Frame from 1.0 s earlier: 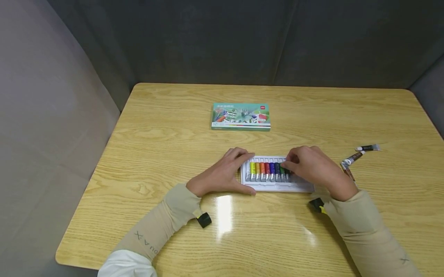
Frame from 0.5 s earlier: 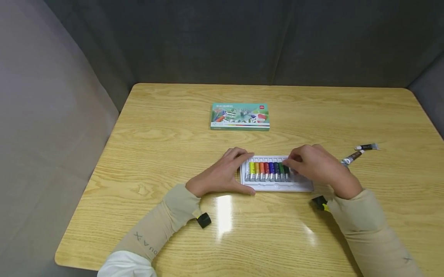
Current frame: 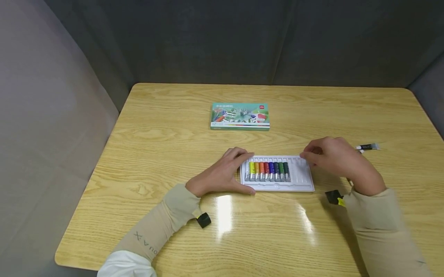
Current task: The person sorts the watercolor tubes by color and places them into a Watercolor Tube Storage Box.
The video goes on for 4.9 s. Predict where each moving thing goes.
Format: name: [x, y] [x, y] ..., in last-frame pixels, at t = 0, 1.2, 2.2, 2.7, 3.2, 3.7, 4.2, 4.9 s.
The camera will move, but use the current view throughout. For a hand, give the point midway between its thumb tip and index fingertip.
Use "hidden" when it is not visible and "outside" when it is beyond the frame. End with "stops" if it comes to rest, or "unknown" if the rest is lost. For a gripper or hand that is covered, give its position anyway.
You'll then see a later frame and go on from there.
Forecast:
right hand: [306, 156] [341, 148] [364, 141] [368, 145] [362, 160] [351, 168] [346, 172] [345, 174]

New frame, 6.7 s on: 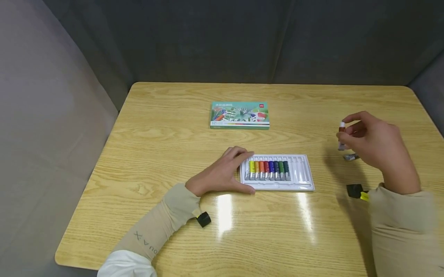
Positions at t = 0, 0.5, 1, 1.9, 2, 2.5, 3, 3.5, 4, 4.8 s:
reddish-brown paint tube: [342, 135] [312, 148] [294, 160] [291, 167] stops
right hand: [343, 130] [314, 143] [298, 155] [295, 161] [295, 161] [294, 162] [294, 163] [294, 164] [299, 160] [333, 146]

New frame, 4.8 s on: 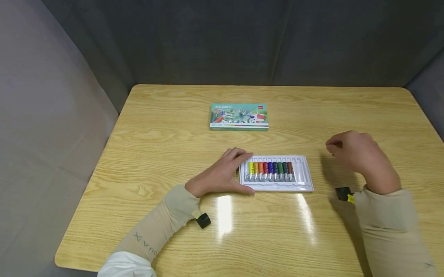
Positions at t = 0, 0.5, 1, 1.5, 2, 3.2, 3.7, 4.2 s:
dark brown paint tube: [354, 157] [354, 157] [354, 157] [354, 157] [352, 156] [340, 158] [327, 157] [310, 160]
right hand: [332, 147] [350, 144] [362, 146] [363, 156] [356, 154] [339, 155] [327, 153] [312, 156]

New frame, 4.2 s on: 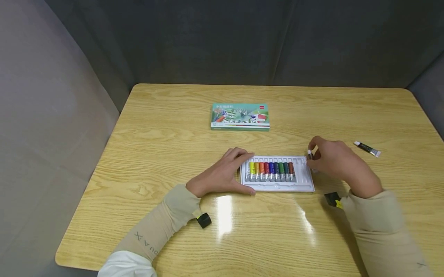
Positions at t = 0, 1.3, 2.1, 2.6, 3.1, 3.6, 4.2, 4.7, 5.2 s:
dark brown paint tube: [312, 160] [297, 168] stops
right hand: [313, 157] [299, 162] [299, 166] [298, 168] [301, 167] [302, 164] [327, 148] [342, 139] [357, 138]

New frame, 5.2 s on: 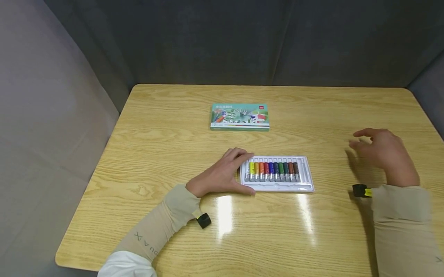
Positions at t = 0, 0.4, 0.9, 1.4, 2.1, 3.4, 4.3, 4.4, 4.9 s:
black paint tube: hidden [365, 146] [358, 148] [352, 150] [337, 152] [301, 167] [302, 170] stops
right hand: [357, 138] [363, 144] [360, 148] [352, 147] [337, 146] [302, 162] stops

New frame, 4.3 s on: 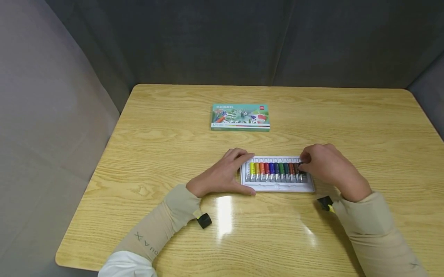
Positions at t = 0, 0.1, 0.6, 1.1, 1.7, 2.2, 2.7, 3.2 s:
right hand: [304, 163] [304, 163] [303, 166] [302, 165] [291, 164] [286, 175] [287, 174] unknown

